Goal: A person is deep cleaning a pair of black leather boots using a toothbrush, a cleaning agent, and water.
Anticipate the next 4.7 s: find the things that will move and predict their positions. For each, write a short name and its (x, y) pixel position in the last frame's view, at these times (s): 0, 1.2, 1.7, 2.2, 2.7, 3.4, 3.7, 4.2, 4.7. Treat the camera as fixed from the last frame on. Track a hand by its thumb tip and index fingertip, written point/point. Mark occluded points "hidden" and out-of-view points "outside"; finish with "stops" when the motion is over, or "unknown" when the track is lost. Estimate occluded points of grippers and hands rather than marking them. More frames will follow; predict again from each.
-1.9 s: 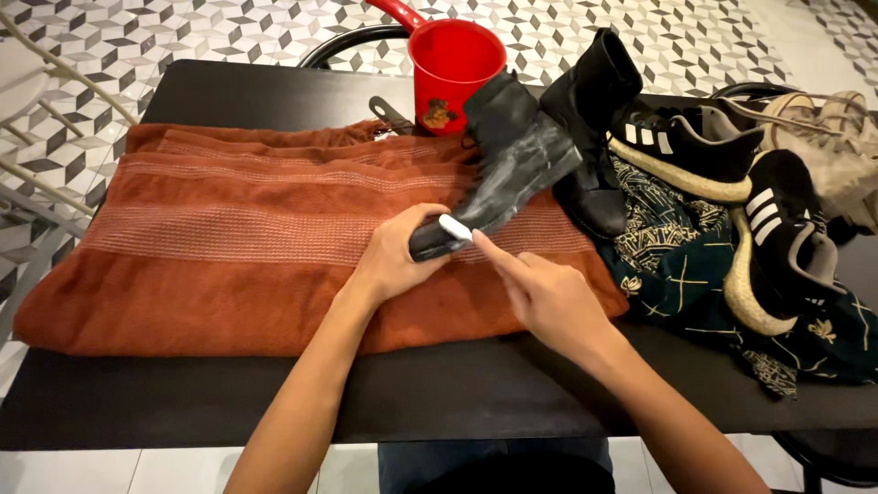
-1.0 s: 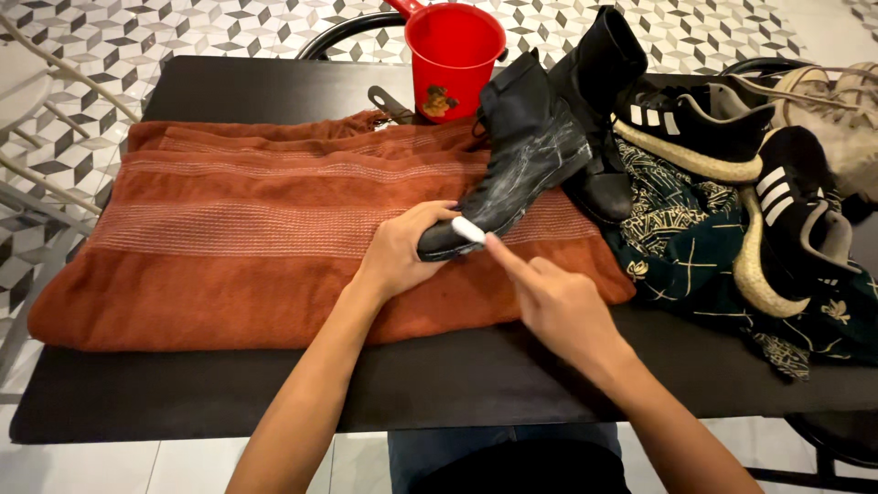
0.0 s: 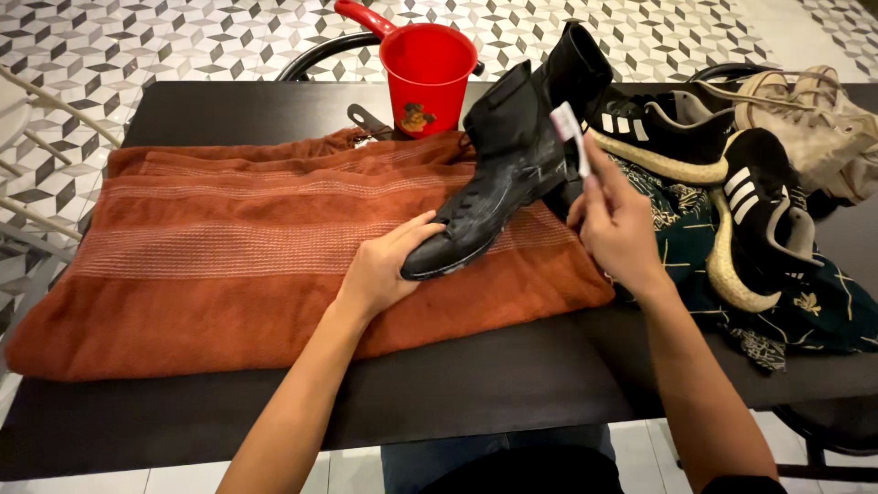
black leather boot: (498, 176) (334, 93) (327, 90) (366, 87) (397, 97) (538, 180) (532, 187) (509, 180) (512, 179)
white toothbrush: (580, 151) (419, 83) (424, 78) (465, 79) (530, 95) (488, 275) (568, 227) (530, 234) (474, 264)
left hand: (425, 271)/(445, 228) (358, 201)/(324, 177) (360, 189)/(327, 171) (384, 206)/(351, 176) (400, 222)/(371, 188) (459, 280)/(463, 237) (451, 278)/(461, 233) (435, 270)/(440, 228) (442, 272)/(440, 225)
right hand: (592, 183)/(580, 139) (441, 62)/(436, 64) (423, 84)/(443, 71) (473, 94)/(466, 87) (529, 99)/(524, 95) (509, 313)/(490, 280) (576, 258)/(565, 231) (538, 261)/(524, 237) (490, 288)/(470, 266)

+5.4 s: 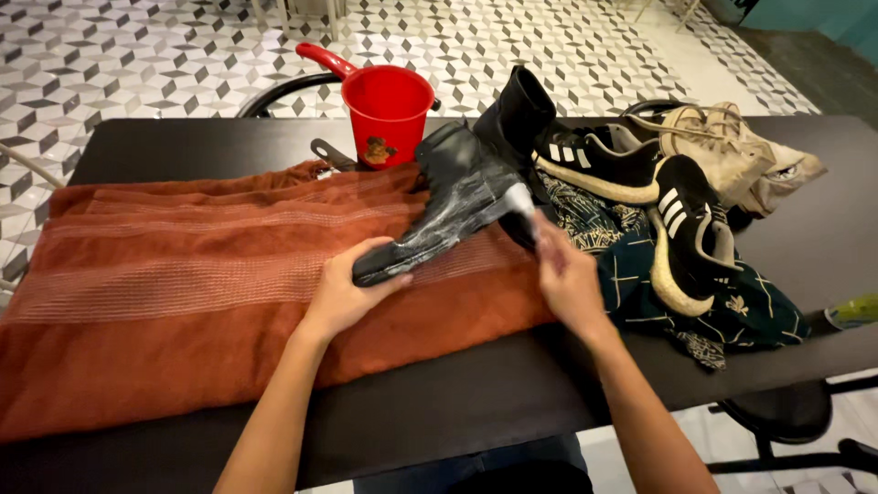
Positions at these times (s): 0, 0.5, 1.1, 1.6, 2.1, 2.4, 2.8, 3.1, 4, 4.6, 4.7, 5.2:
black leather boot: (453, 200) (459, 198) (458, 199) (462, 206) (467, 211) (468, 211) (471, 207) (471, 209) (449, 201) stops
white toothbrush: (531, 215) (484, 255) (467, 264) (467, 241) (479, 232) (532, 182) (478, 243) (441, 276) (420, 279) (515, 187) (500, 195) (519, 186)
left hand: (410, 286)/(397, 242) (414, 290)/(399, 245) (411, 288)/(399, 244) (408, 297)/(405, 254) (407, 306)/(410, 260) (405, 307)/(410, 261) (405, 308)/(409, 261) (404, 311)/(409, 264) (407, 288)/(397, 247) (409, 285)/(397, 246) (407, 280)/(393, 242) (409, 287)/(399, 249)
right hand: (542, 245)/(530, 220) (504, 285)/(486, 261) (487, 292)/(471, 269) (485, 273)/(469, 250) (490, 261)/(473, 241) (548, 213)/(533, 189) (493, 265)/(478, 253) (468, 299)/(443, 283) (447, 311)/(426, 285) (529, 219)/(517, 192) (515, 229)/(499, 203) (529, 216)/(520, 190)

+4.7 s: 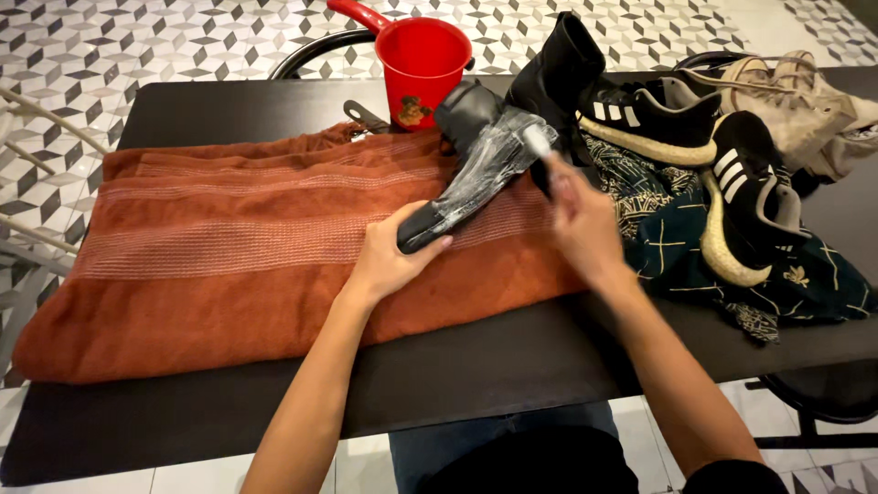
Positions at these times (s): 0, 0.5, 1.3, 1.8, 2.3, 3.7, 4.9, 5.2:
black leather boot: (486, 161) (488, 164) (501, 170) (500, 171) (505, 171) (495, 162) (504, 166) (500, 168)
white toothbrush: (547, 154) (567, 145) (509, 248) (491, 255) (502, 253) (552, 184) (509, 194) (560, 139)
left hand: (449, 243)/(435, 204) (451, 250)/(441, 210) (458, 281)/(457, 222) (458, 286)/(449, 224) (462, 290)/(452, 225) (452, 264)/(454, 216) (454, 275)/(461, 221) (448, 278)/(461, 222)
right hand: (563, 191)/(546, 163) (577, 177)/(568, 149) (521, 282)/(512, 252) (502, 287)/(491, 262) (514, 289)/(504, 258) (562, 209)/(547, 191) (534, 210)/(514, 190) (581, 169)/(565, 148)

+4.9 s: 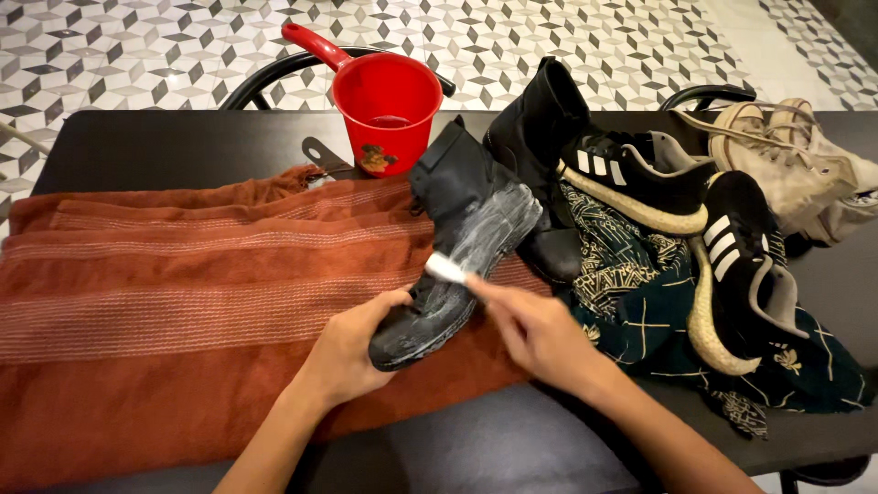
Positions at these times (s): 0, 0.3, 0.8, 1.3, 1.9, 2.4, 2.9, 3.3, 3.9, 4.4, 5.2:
black leather boot: (466, 239) (462, 241) (468, 242) (467, 240) (441, 229) (445, 236) (444, 236) (448, 233) (441, 234) (447, 248) (462, 261)
white toothbrush: (468, 280) (529, 214) (502, 244) (468, 317) (497, 250) (545, 217) (524, 223) (466, 287) (454, 316) (408, 364) (424, 396)
left hand: (405, 362)/(414, 304) (400, 364)/(414, 304) (400, 362)/(418, 307) (399, 364)/(413, 306) (402, 325)/(389, 278) (403, 340)/(402, 295) (407, 334)/(405, 288) (407, 336)/(399, 293) (408, 347)/(393, 299) (400, 359)/(401, 305) (413, 371)/(414, 324)
right hand: (495, 300)/(472, 276) (552, 249)/(534, 225) (528, 279)/(505, 255) (498, 338)/(466, 319) (522, 285)/(498, 258) (562, 252)/(548, 226) (520, 276)/(502, 254) (491, 312)/(468, 292) (478, 363)/(462, 320) (439, 408)/(416, 371) (468, 436)/(430, 406)

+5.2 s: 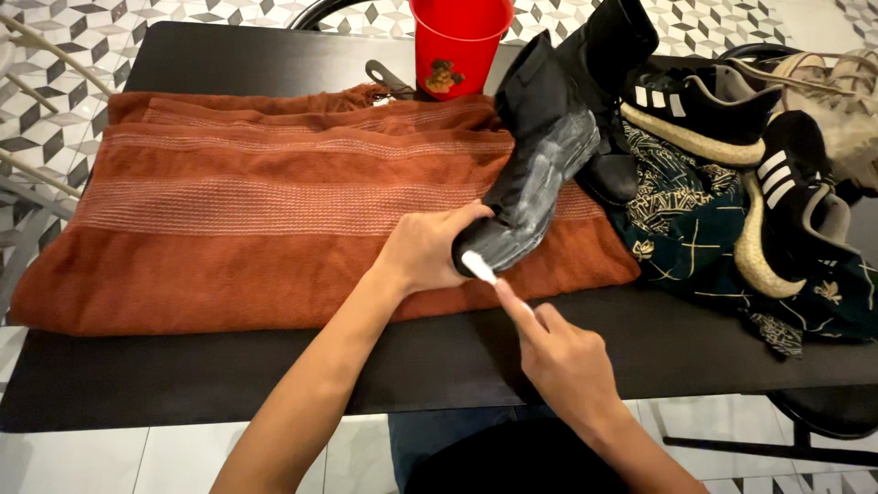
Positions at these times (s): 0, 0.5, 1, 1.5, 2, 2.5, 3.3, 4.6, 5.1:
black leather boot: (538, 159) (539, 158) (535, 153) (527, 147) (528, 139) (549, 154) (473, 143) (506, 226) (505, 227)
white toothbrush: (494, 281) (529, 253) (535, 239) (544, 224) (548, 193) (583, 197) (590, 181) (510, 229) (530, 192)
left hand: (480, 265)/(487, 217) (483, 263)/(482, 200) (474, 267)/(486, 197) (477, 253)/(486, 196) (473, 238)/(481, 192) (476, 248)/(489, 192) (411, 160)/(407, 147) (494, 130)/(508, 128) (494, 134)/(498, 124)
right hand: (532, 320)/(501, 286) (553, 294)/(536, 255) (556, 276)/(537, 250) (555, 263)/(543, 230) (570, 229)/(551, 198) (589, 232)/(575, 202) (602, 223)/(594, 182) (564, 257)/(516, 230) (562, 228)/(533, 200)

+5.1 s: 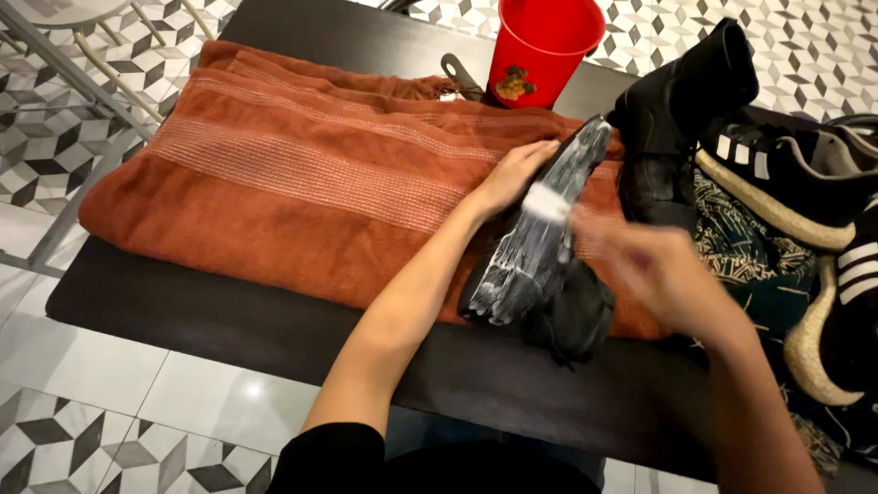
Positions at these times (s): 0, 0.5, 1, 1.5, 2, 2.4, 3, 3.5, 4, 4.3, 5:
white toothbrush: (571, 215) (559, 227) (581, 194) (630, 137) (602, 204) (591, 210) (600, 187) (572, 245) (519, 312) (596, 183) (575, 221)
left hand: (553, 148)/(561, 139) (553, 143)/(570, 147) (555, 148)/(571, 147) (559, 149)/(577, 150) (559, 147)/(577, 150) (554, 144)/(572, 152) (544, 145)/(556, 154) (550, 145)/(561, 152) stops
right hand: (595, 260)/(572, 224) (583, 258)/(559, 235) (594, 228)/(575, 204) (642, 174)/(637, 140) (605, 230)/(598, 209) (599, 235)/(581, 212) (606, 217)/(591, 186) (600, 279)/(578, 263) (561, 332)/(521, 316) (620, 218)/(598, 186) (601, 263)/(576, 231)

